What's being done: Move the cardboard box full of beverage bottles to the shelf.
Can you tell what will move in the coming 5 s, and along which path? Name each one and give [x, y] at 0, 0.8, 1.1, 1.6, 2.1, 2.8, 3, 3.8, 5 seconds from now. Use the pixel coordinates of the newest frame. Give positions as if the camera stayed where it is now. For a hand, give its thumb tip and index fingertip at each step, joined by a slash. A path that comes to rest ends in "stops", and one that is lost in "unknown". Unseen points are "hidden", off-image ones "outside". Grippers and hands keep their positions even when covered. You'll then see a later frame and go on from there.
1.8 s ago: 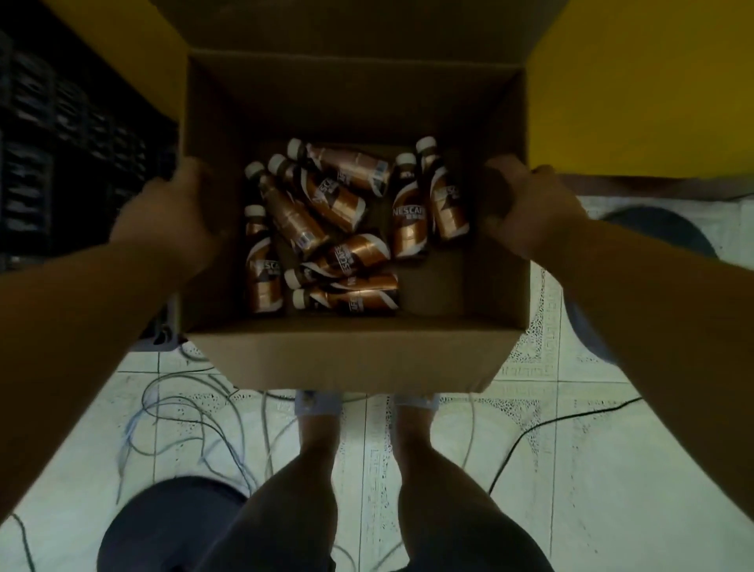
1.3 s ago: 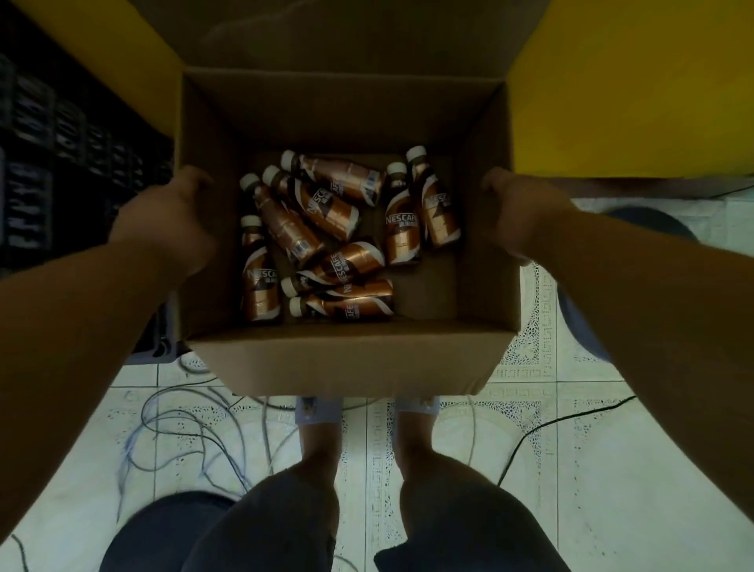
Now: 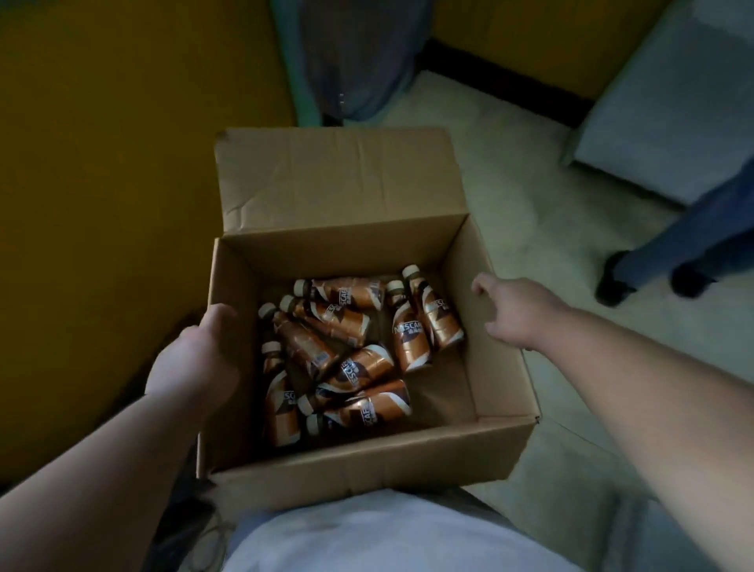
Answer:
open cardboard box: [363, 336] [716, 321] outside outside outside outside outside outside outside
left hand: [214, 366]/[227, 306] [646, 216]/[690, 201] outside outside outside outside outside outside outside
right hand: [487, 323]/[478, 291] outside outside outside outside outside outside outside outside

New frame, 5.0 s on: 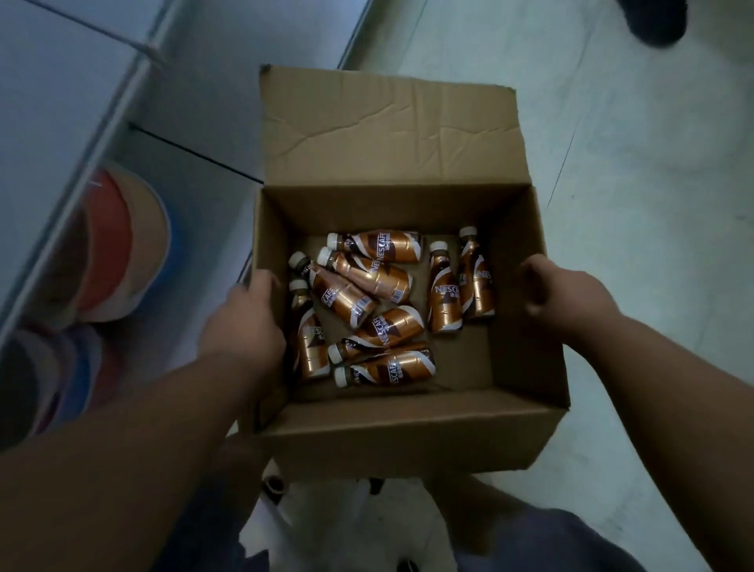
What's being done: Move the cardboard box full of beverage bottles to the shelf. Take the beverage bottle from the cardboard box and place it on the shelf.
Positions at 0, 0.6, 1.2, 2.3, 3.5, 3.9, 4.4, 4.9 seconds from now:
brown Nescafe bottle: [309, 336] [309, 336] [323, 295] [341, 343] outside outside outside hidden
brown Nescafe bottle: [336, 292] [336, 292] [342, 292] [377, 305] outside outside outside outside
left hand: [267, 323]/[275, 280] [312, 318]/[310, 291] [350, 314]/[325, 286] [349, 317]/[345, 296] outside outside outside [45, 439]/[15, 393]
right hand: [529, 307]/[523, 264] [472, 331]/[480, 304] [334, 281]/[345, 274] [370, 301]/[381, 279] outside outside unknown

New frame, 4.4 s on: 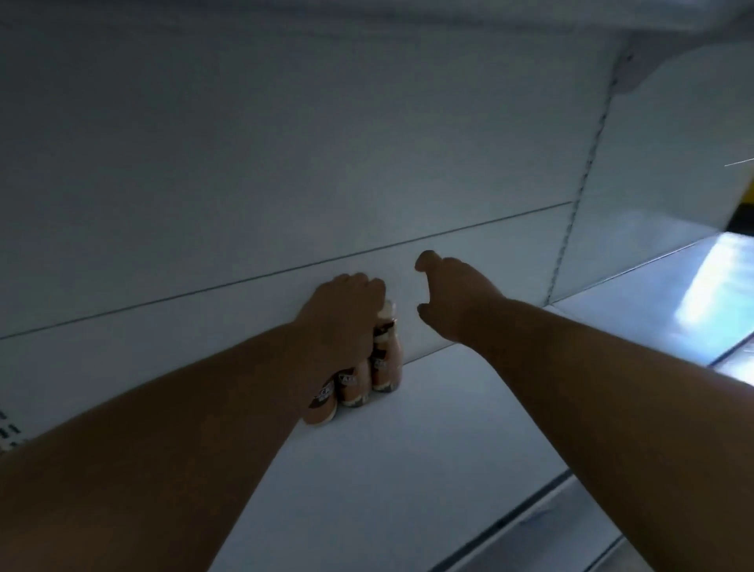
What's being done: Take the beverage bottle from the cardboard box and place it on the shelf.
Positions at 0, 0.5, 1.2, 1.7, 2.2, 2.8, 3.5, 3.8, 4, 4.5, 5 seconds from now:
brown Nescafe bottle: [352, 375] hidden hidden hidden hidden [406, 353] stops
brown Nescafe bottle: outside outside outside outside outside [668, 428] [427, 334] [423, 338] [429, 337] [504, 352] [504, 352]
brown Nescafe bottle: outside outside outside outside outside outside [460, 334] [449, 333] [452, 327] [505, 327] [505, 327]
left hand: [364, 323]/[377, 299] outside outside outside outside [657, 361]/[621, 349] [429, 306]/[425, 297] [421, 306]/[416, 294] [432, 295]/[429, 279] outside/[741, 424] outside
right hand: [429, 301]/[419, 264] outside outside outside outside [751, 326]/[742, 301] [461, 303]/[456, 294] [444, 302]/[437, 283] [450, 297]/[446, 260] outside outside

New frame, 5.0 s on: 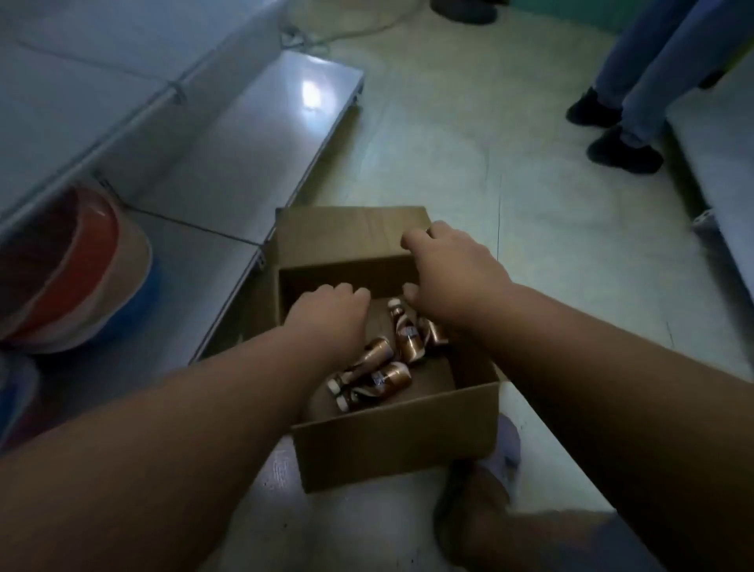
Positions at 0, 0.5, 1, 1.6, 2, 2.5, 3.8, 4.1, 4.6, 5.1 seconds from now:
brown Nescafe bottle: [364, 362] [369, 352] [365, 354] [329, 271] outside outside outside stops
brown Nescafe bottle: [406, 334] [402, 327] [410, 350] [396, 273] [74, 16] outside outside stops
left hand: [364, 332]/[369, 303] [357, 371]/[358, 349] [358, 374]/[346, 354] [321, 272]/[307, 253] outside outside outside [211, 53]/outside [377, 321]/[384, 301] [364, 338]/[365, 321]
right hand: [405, 282]/[402, 243] [398, 327]/[392, 301] [396, 326]/[388, 297] [387, 244]/[385, 228] outside outside outside outside [408, 267]/[412, 248] [410, 303]/[410, 282]

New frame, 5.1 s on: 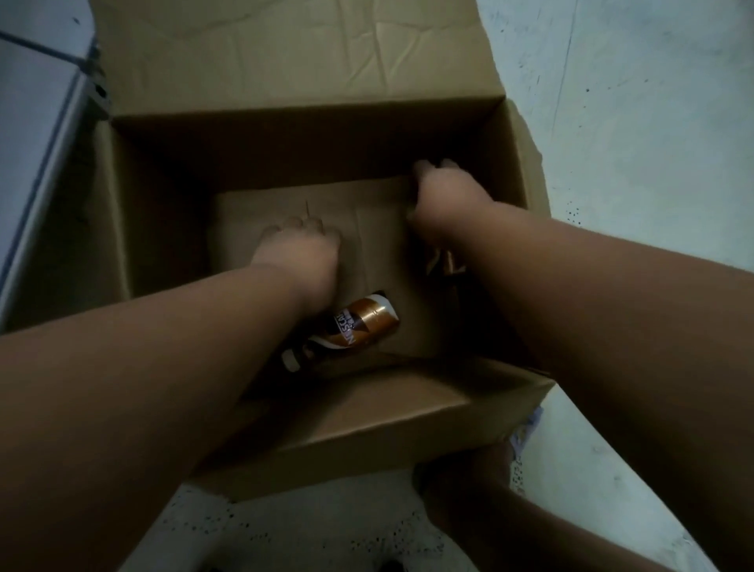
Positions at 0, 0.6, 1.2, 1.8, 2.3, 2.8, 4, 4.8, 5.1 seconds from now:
brown Nescafe bottle: [348, 329] [352, 324] [269, 323] hidden hidden hidden hidden hidden hidden
brown Nescafe bottle: [445, 250] [410, 293] [522, 232] hidden hidden hidden hidden hidden hidden
left hand: [331, 275]/[333, 239] [321, 359]/[311, 343] [233, 274]/[269, 197] unknown
right hand: [413, 210]/[415, 164] [373, 267]/[359, 220] [531, 203]/[509, 106] unknown

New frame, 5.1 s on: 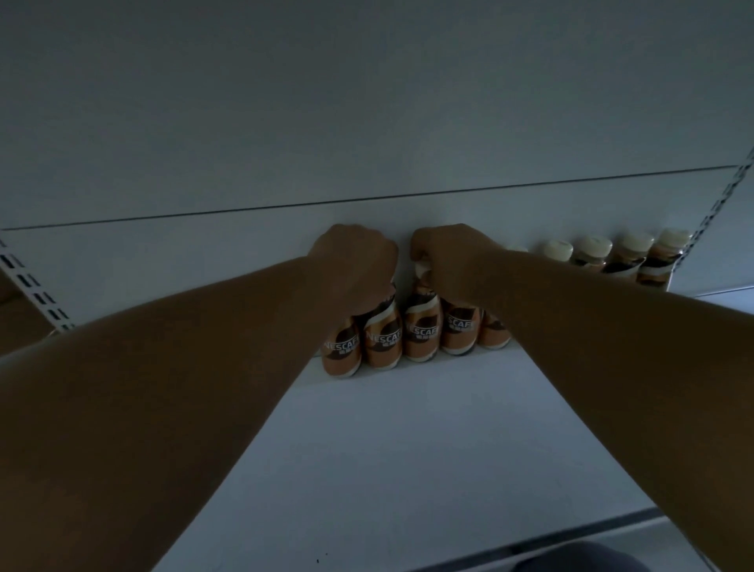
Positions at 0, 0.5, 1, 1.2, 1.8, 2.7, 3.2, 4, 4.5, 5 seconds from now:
brown Nescafe bottle: [382, 330] [379, 332] [379, 331] [380, 332] [391, 349] [391, 349] [391, 349] [391, 349] hidden hidden
brown Nescafe bottle: [495, 330] [495, 330] [495, 330] [495, 330] [495, 330] [505, 308] [501, 311] [495, 311] [496, 319] [496, 319]
brown Nescafe bottle: [555, 254] [555, 254] [555, 254] [555, 254] [555, 254] [555, 254] [555, 254] [555, 254] [555, 254] [569, 301]
brown Nescafe bottle: [590, 256] [590, 256] [590, 256] [590, 256] [590, 256] [590, 256] [590, 256] [590, 256] [576, 308] [571, 299]
left hand: [397, 277]/[381, 263] [391, 275]/[379, 264] [391, 276]/[380, 265] [391, 277]/[379, 267] [396, 269]/[392, 246] [488, 263]/[476, 258] [491, 274]/[477, 260] [480, 257]/[471, 245] [536, 248]/[543, 224] [568, 256]/[568, 247]
right hand: [425, 268]/[418, 256] [424, 268]/[409, 254] [419, 266]/[414, 249] [418, 266]/[419, 252] [433, 266]/[436, 228] [515, 265]/[512, 241] [514, 259]/[513, 241] [505, 259]/[504, 240] [594, 257]/[585, 240] [611, 258]/[600, 230]

